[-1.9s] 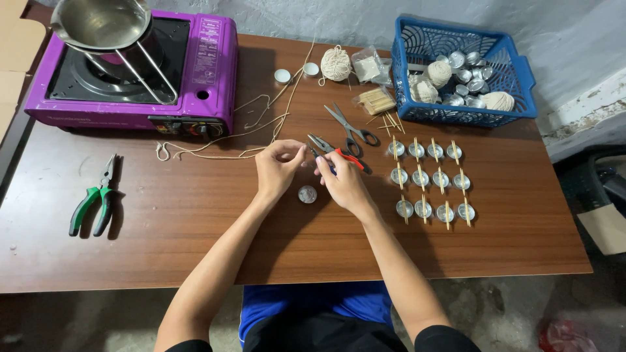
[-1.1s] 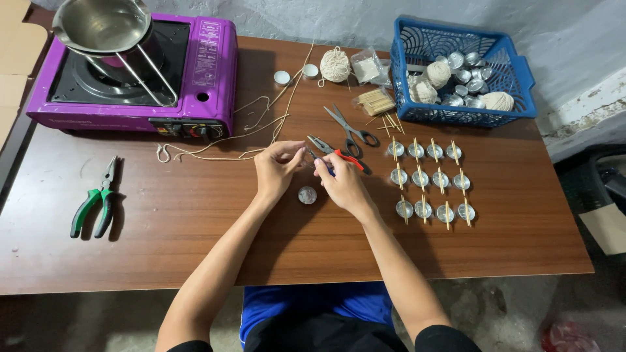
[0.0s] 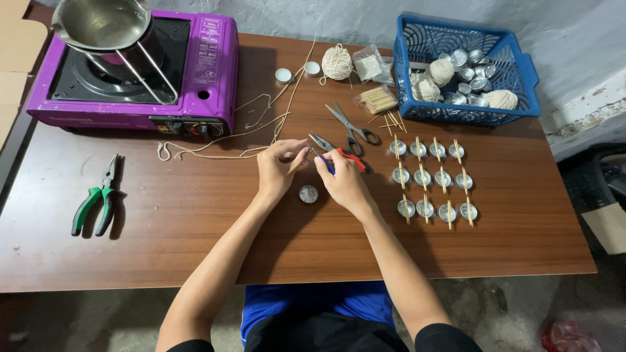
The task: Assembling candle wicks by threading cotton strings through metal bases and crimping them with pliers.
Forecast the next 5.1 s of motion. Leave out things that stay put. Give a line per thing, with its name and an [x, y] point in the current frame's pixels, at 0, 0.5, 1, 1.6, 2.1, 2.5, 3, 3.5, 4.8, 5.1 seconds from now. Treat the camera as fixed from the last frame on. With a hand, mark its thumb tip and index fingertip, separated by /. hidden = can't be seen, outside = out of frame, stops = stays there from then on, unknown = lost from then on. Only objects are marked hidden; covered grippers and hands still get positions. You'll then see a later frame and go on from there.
blue-handled cutters: [326, 163] [326, 164] [328, 162] [328, 162] [335, 163] [336, 170] [329, 177] [335, 183] [346, 179] [346, 179]
short wick with metal base: [309, 149] [310, 149] [313, 148] [314, 149] [324, 151] [324, 158] [317, 163] [297, 139] hidden hidden
left hand: [310, 151]/[308, 142] [310, 151]/[308, 143] [316, 154]/[313, 147] [315, 153]/[313, 148] [299, 144]/[298, 139] [300, 149]/[294, 140] [317, 164]/[316, 160] [297, 140]/[297, 138] stops
right hand: [316, 160]/[321, 162] [316, 161]/[321, 163] [318, 157]/[324, 165] [318, 158]/[324, 171] [326, 160]/[333, 167] [329, 171]/[339, 169] [323, 179]/[334, 173] [332, 187]/[339, 169] [363, 97]/[364, 101] [365, 95]/[365, 100]

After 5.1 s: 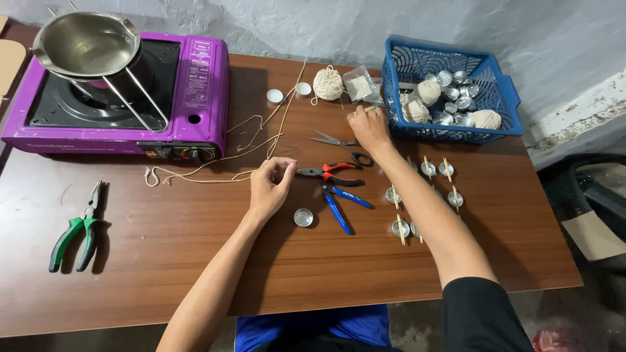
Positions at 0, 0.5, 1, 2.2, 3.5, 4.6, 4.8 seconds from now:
pair of wooden toothpicks: hidden hidden hidden [352, 117] hidden [327, 184] [318, 183]
left hand: [295, 166]/[295, 163] [294, 167]/[296, 164] [295, 168]/[297, 164] [296, 167]/[298, 165] [294, 168]/[296, 165] [315, 177]/[316, 174] [318, 180]/[318, 176]
right hand: [356, 116]/[356, 120] [355, 115]/[356, 120] [356, 116]/[357, 121] [352, 113]/[355, 115] [353, 119]/[356, 124] [321, 167]/[319, 162] [318, 169]/[318, 164]

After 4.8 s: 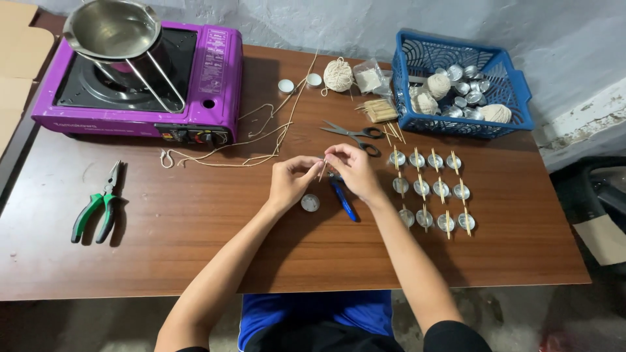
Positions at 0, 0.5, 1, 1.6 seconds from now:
right hand: [324, 155]/[324, 150] [324, 161]/[330, 149] [321, 169]/[322, 158] [325, 168]/[324, 158]

